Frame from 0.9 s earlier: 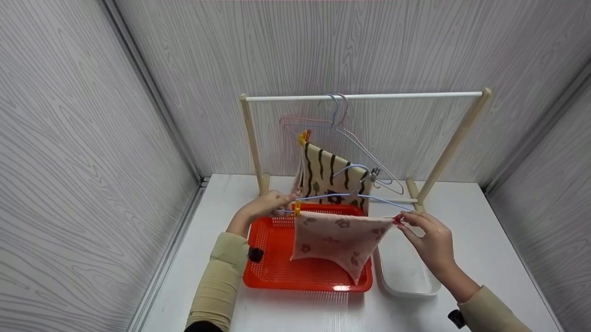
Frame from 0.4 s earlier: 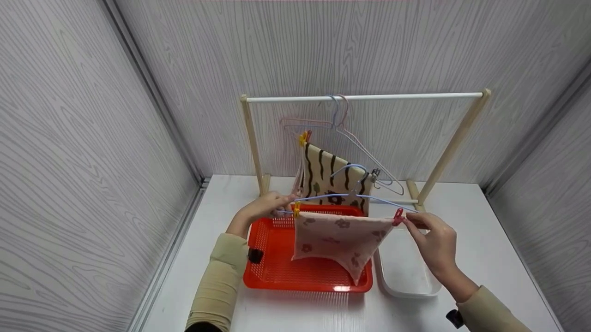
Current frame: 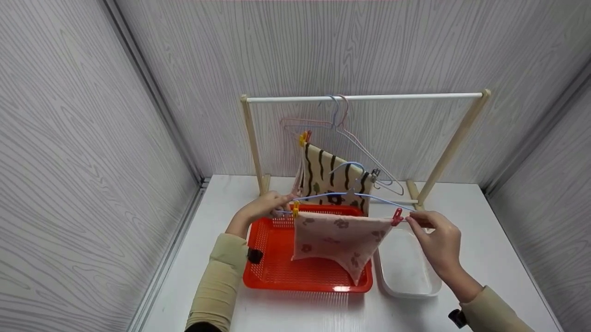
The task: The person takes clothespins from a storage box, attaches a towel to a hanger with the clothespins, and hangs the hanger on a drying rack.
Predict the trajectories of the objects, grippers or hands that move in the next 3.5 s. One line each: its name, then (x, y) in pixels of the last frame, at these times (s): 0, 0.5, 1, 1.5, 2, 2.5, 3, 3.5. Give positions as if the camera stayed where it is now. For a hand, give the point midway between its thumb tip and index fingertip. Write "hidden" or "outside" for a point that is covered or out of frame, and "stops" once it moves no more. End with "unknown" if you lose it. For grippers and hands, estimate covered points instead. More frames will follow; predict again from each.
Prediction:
light blue wire hanger: (351, 194) (351, 194) (351, 195) (350, 195) (349, 190) (349, 177) (348, 161) (348, 137)
pink floral towel: (340, 240) (340, 240) (340, 240) (340, 240) (341, 234) (342, 225) (342, 215) (341, 192)
red clothespin: (397, 217) (396, 216) (397, 217) (397, 218) (399, 212) (401, 199) (400, 186) (399, 163)
yellow clothespin: (295, 210) (295, 210) (296, 210) (295, 211) (295, 205) (295, 191) (295, 177) (295, 155)
left hand: (288, 202) (287, 202) (286, 202) (289, 201) (286, 198) (287, 184) (280, 169) (278, 144)
right hand: (405, 211) (412, 205) (415, 201) (408, 206) (411, 203) (413, 189) (413, 176) (414, 153)

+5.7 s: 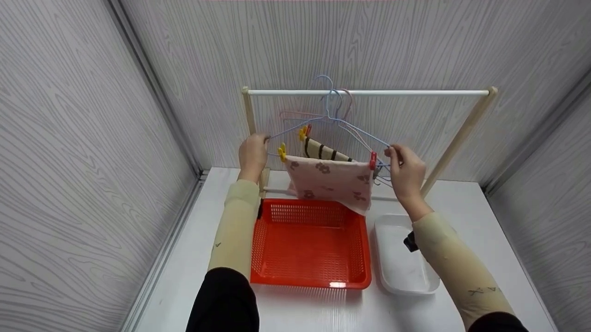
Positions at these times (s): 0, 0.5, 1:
red clothespin: (373, 160) (368, 171) (360, 173)
yellow clothespin: (283, 152) (282, 160) (299, 139)
right hand: (386, 143) (381, 155) (370, 166)

